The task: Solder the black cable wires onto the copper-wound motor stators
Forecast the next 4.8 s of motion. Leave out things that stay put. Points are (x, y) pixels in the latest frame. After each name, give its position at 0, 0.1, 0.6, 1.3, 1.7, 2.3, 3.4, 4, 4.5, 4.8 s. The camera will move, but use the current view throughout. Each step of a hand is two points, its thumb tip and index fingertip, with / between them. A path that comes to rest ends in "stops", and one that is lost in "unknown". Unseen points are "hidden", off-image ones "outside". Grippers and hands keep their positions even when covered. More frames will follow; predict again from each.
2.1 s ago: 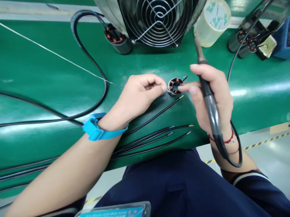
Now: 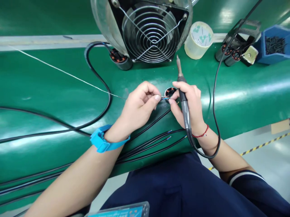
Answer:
soldering iron: (184, 99) (183, 101) (181, 105) (181, 101) (185, 102) (197, 99) (195, 114) (170, 98) (170, 95) (198, 116)
copper-wound motor stator: (171, 94) (171, 94) (171, 95) (169, 95) (169, 94) (170, 95) (161, 100) stops
black cable with colored wire ends: (50, 119) (50, 118) (50, 119) (40, 118) (44, 118) (39, 118) (47, 118) (36, 120) (38, 123) (44, 123)
left hand: (166, 96)/(158, 97) (166, 98)/(159, 99) (163, 96)/(158, 97) (165, 98)/(157, 99) (167, 99)/(160, 101) (159, 98)/(158, 102) (159, 100)/(160, 105) (156, 100)/(156, 104) (157, 100)/(158, 104) (158, 99)/(159, 104)
right hand: (171, 100)/(170, 85) (170, 100)/(170, 85) (167, 101)/(167, 88) (170, 102)/(166, 88) (169, 100)/(171, 84) (183, 98)/(185, 81) (183, 109)/(182, 93) (157, 108)/(157, 86) (159, 106)/(157, 84) (182, 111)/(184, 95)

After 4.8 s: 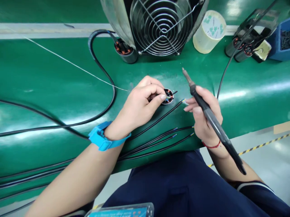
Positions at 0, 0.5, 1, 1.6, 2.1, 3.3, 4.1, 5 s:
soldering iron: (208, 115) (210, 138) (209, 138) (209, 137) (206, 138) (185, 97) stops
black cable with colored wire ends: (49, 117) (60, 120) (64, 122) (65, 122) (67, 123) (56, 121) (51, 121) (51, 118)
right hand: (191, 109)/(194, 91) (187, 126)/(190, 122) (186, 125)/(188, 123) (188, 123)/(190, 121) (185, 125)/(187, 126) (172, 99)/(172, 84) (171, 98)/(174, 82) (172, 94)/(171, 77)

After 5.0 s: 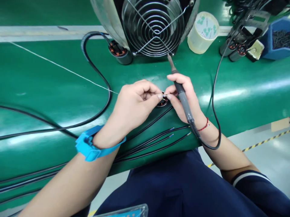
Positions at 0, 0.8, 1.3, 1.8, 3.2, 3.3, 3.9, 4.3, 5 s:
soldering iron: (182, 96) (206, 131) (203, 130) (202, 129) (185, 95) (185, 94) (181, 96) (178, 97) (178, 96)
black cable with colored wire ends: (43, 120) (50, 120) (52, 121) (56, 121) (36, 115) (34, 115) (22, 113) (29, 113) (32, 111)
left hand: (160, 95)/(162, 97) (158, 96)/(160, 98) (159, 95)/(160, 97) (159, 94)/(160, 96) (161, 96)/(161, 97) (162, 96)/(161, 97) (155, 97)/(156, 102) (156, 99)/(155, 105) (156, 99)/(154, 105)
right hand: (167, 94)/(166, 78) (188, 124)/(184, 114) (185, 124)/(181, 115) (185, 124)/(181, 113) (168, 98)/(170, 79) (168, 98)/(170, 79) (165, 104)/(164, 87) (166, 102)/(162, 87) (166, 103)/(164, 84)

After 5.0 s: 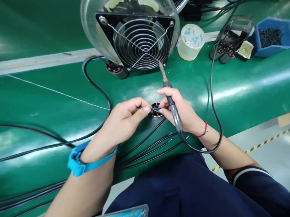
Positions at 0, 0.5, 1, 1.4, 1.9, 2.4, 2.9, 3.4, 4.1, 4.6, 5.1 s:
soldering iron: (171, 102) (173, 104) (174, 104) (174, 101) (173, 106) (175, 108) (172, 105) (164, 105) (169, 109) (168, 109) (169, 106)
copper-wound motor stator: (157, 110) (156, 111) (158, 111) (158, 113) (161, 120) (161, 124) (159, 114) (157, 108) (153, 110) stops
black cable with colored wire ends: (42, 132) (35, 134) (36, 134) (35, 134) (41, 132) (36, 131) (37, 129) (34, 131) (23, 133) (25, 132) (26, 133)
left hand: (151, 108)/(150, 113) (151, 108)/(149, 114) (151, 108)/(149, 114) (153, 115)/(154, 119) (148, 114)/(151, 117) (150, 116)/(152, 119) (149, 111)/(152, 114) (144, 106)/(148, 107) (147, 107)/(146, 114) (150, 109)/(148, 116) (150, 108)/(147, 114)
right hand: (161, 110)/(156, 93) (158, 110)/(156, 93) (160, 109)/(157, 91) (162, 110)/(155, 95) (158, 117)/(156, 97) (156, 119)/(155, 99) (160, 114)/(155, 93) (155, 111)/(149, 98) (159, 112)/(154, 101) (157, 111)/(153, 102) (160, 110)/(153, 97)

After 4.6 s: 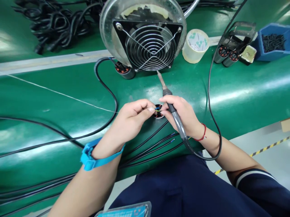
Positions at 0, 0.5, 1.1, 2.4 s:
soldering iron: (173, 109) (173, 107) (172, 108) (179, 111)
copper-wound motor stator: (159, 112) (159, 110) (159, 114) (165, 120)

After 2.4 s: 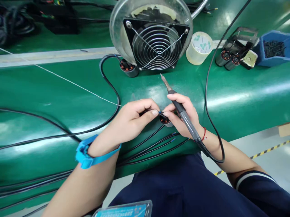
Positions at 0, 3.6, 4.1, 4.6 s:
soldering iron: (181, 110) (249, 54) stops
copper-wound motor stator: (165, 119) (124, 58) stops
black cable with colored wire ends: (45, 119) (116, 111) stops
bundle of black cables with control boxes: (54, 15) outside outside hidden
left hand: (159, 110)/(156, 118) (95, 16)/(87, 4) (83, 21)/(77, 14) unknown

